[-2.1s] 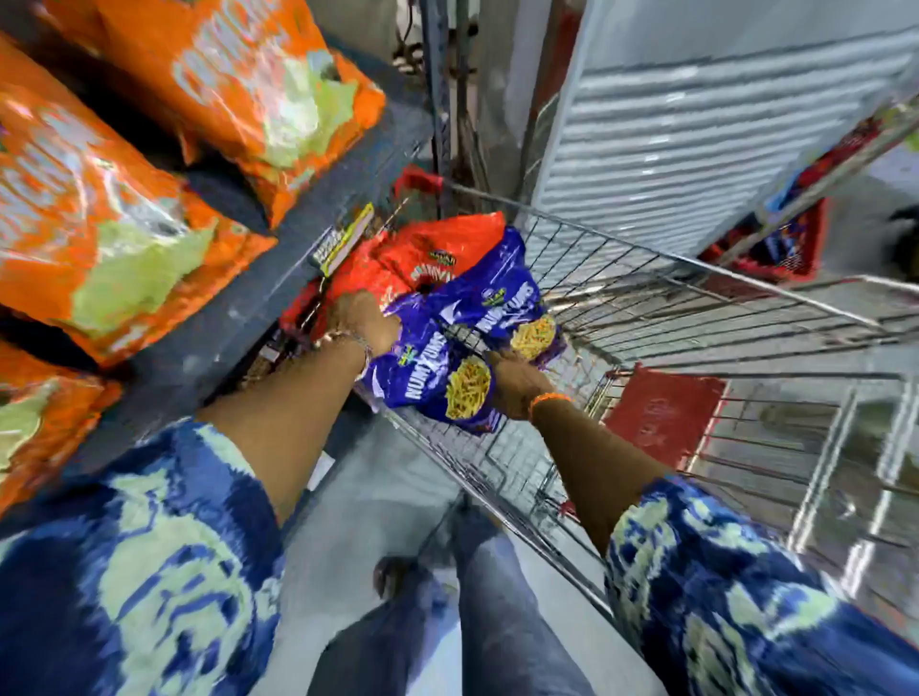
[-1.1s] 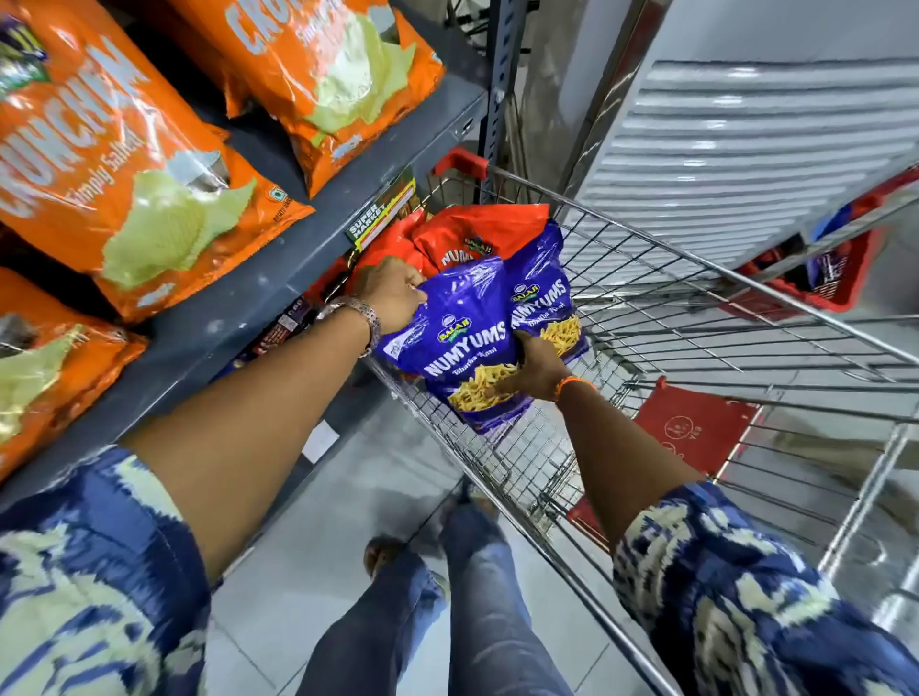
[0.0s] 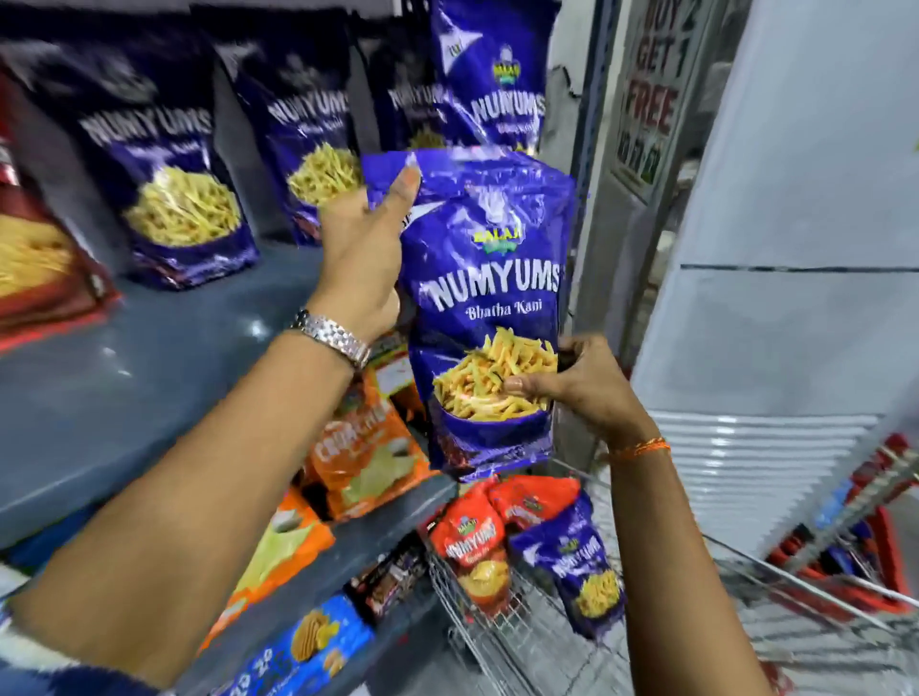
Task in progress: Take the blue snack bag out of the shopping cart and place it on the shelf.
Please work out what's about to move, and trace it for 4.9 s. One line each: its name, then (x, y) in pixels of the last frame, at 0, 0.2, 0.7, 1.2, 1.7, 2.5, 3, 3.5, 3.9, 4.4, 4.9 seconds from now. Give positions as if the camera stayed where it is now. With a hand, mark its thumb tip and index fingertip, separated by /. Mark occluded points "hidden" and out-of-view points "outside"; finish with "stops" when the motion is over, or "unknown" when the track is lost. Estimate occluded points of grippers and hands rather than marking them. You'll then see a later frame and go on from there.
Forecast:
blue Numyums snack bag: (482, 309) (406, 216) (336, 145) (334, 152) (330, 149) hidden hidden hidden hidden hidden (330, 138)
blue Numyums snack bag: (577, 565) (577, 565) (577, 565) (577, 565) (577, 565) (577, 565) (586, 519) (583, 533) (582, 554) (601, 491) (625, 318)
left hand: (414, 167)/(415, 188) (311, 46)/(306, 77) outside/(228, 6) outside/(230, 18) (228, 21)/(194, 10) (539, 475)/(532, 472) (532, 546)/(530, 555) (527, 549)/(518, 550) (529, 551)/(521, 549) (534, 459)/(537, 458) (516, 246)/(515, 245)
right hand: (504, 388)/(508, 369) (427, 293)/(434, 283) (371, 197)/(368, 183) (365, 197)/(367, 182) (407, 211)/(431, 192) (610, 534)/(626, 520) (592, 587)/(605, 567) (588, 607)/(602, 566) (588, 626)/(593, 588) (593, 564)/(594, 539) (583, 394)/(585, 362)

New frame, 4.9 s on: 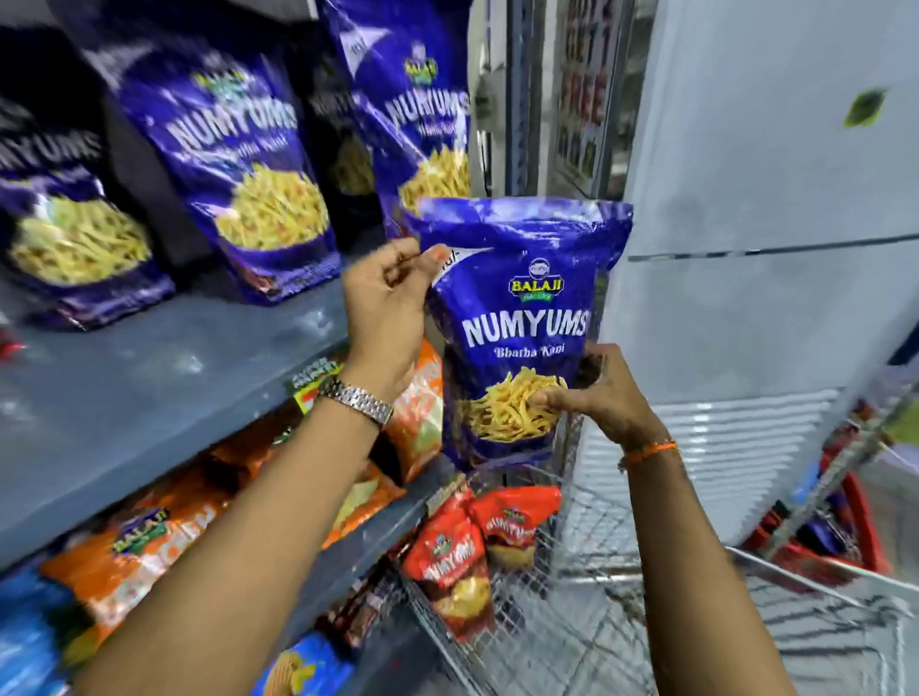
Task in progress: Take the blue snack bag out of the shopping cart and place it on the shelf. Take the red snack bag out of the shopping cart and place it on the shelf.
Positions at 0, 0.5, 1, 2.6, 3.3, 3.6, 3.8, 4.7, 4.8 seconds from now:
blue Numyums snack bag: (520, 337) (232, 184) (1, 226) (34, 212) stops
red Numyums snack bag: (451, 565) (451, 565) (451, 565) (451, 565) (451, 565) (451, 565) (453, 551) (479, 579) (495, 565)
left hand: (439, 254)/(440, 253) (14, 6)/outside outside (275, 288)/(233, 286) (453, 553)/(429, 522) (441, 554)/(413, 520) (424, 555)/(409, 528) (460, 561)/(445, 549) (475, 554)/(456, 550)
right hand: (531, 405)/(533, 369) (300, 289)/(300, 245) (99, 287)/(130, 239) (446, 324)/(466, 298) (505, 580)/(510, 554) (477, 610)/(487, 591) (479, 605)/(485, 585) (514, 627)/(505, 585) (533, 624)/(519, 584)

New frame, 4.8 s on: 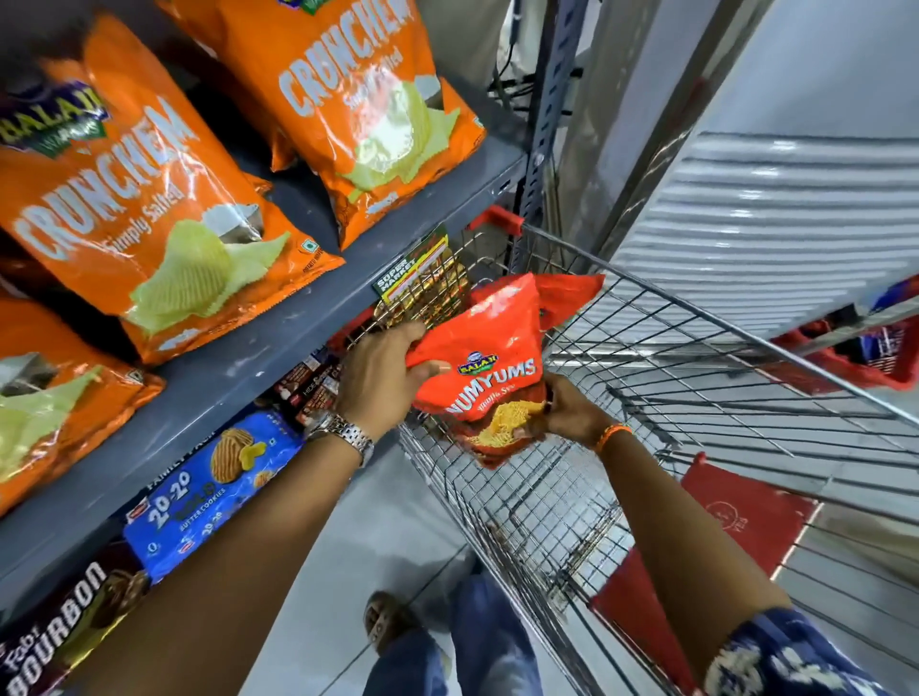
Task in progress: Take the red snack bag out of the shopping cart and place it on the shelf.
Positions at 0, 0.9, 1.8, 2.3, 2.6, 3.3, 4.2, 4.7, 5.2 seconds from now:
red Numyums snack bag: (563, 299) (563, 299) (563, 299) (563, 299) (563, 299) (563, 299) (563, 299) (536, 291) (528, 322)
right hand: (525, 437)/(513, 392) (644, 343)/(640, 141) unknown

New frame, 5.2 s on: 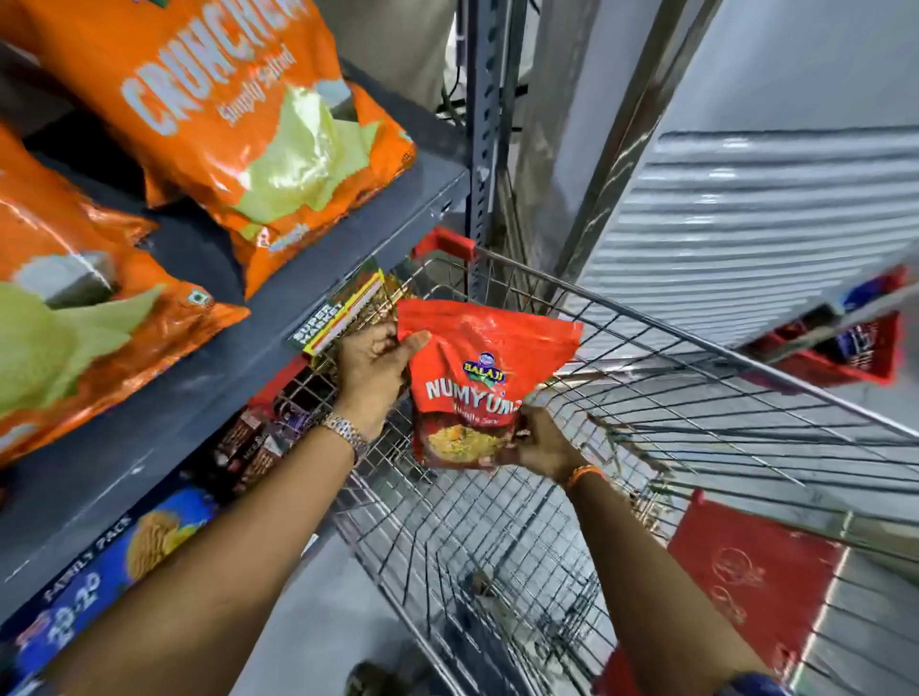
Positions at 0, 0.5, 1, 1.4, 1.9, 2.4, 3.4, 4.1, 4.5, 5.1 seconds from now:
red Numyums snack bag: (475, 385) (530, 465) hidden hidden hidden hidden hidden hidden hidden hidden
left hand: (425, 340)/(423, 337) (444, 337)/(439, 325) unknown
right hand: (511, 436)/(502, 427) (559, 576)/(546, 504) unknown

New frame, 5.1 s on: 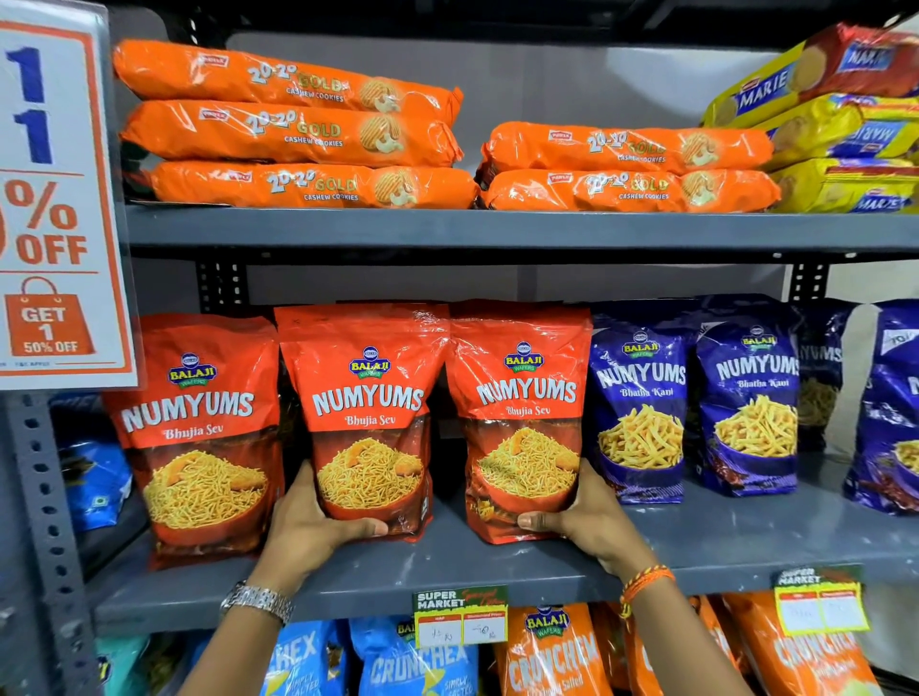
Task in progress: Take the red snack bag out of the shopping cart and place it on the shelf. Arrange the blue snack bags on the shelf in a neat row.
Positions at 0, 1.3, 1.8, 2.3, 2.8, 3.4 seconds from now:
blue Numyums snack bag: (750, 397) (750, 397) (757, 397) (770, 400) (795, 407) (801, 408)
blue Numyums snack bag: (639, 403) (639, 403) (650, 398) (646, 405) (663, 416) (669, 416)
red Numyums snack bag: (366, 420) (336, 427) stops
left hand: (392, 535)/(343, 463) (522, 518)/(494, 472) (675, 488)/(628, 452) (664, 481)/(614, 452) (686, 499)/(621, 463) (692, 505)/(628, 469)
right hand: (513, 528)/(548, 463) (640, 515)/(670, 457) (722, 465)/(810, 423) (733, 470)/(805, 429) (757, 482)/(832, 433) (766, 486)/(839, 435)

